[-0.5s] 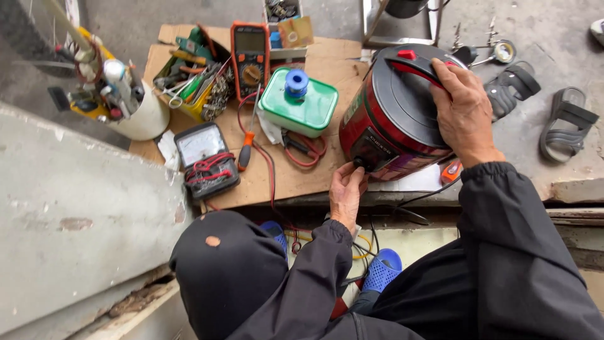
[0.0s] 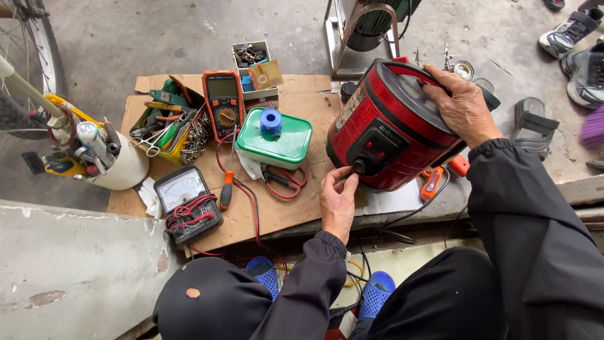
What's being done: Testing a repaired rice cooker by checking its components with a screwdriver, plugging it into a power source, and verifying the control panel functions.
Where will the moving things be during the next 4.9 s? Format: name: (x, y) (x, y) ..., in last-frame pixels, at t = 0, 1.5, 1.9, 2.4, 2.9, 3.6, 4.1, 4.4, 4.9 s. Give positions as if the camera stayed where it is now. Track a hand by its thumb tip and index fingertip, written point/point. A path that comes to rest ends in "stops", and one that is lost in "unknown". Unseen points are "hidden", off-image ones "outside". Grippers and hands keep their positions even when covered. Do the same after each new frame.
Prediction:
red and black rice cooker: (394, 125) (392, 122) (392, 122) (391, 125) (381, 147) stops
white power strip with black plug: hidden hidden hidden hidden (335, 253) (323, 246) (314, 241) (319, 252) (322, 257)
left hand: (354, 176)/(352, 171) (355, 169)/(353, 169) (357, 174)/(360, 168) (352, 178)/(356, 169) (276, 220)/(295, 223) (296, 248)/(297, 243) (272, 234)/(266, 225) (294, 219)/(332, 220) (308, 226)/(328, 248)
right hand: (428, 87)/(424, 67) (428, 84)/(425, 65) (428, 84)/(426, 65) (427, 89)/(426, 67) (412, 103)/(419, 118) (321, 251)/(333, 251) (323, 254)/(321, 240) (327, 269)/(319, 249) (320, 260)/(320, 248)

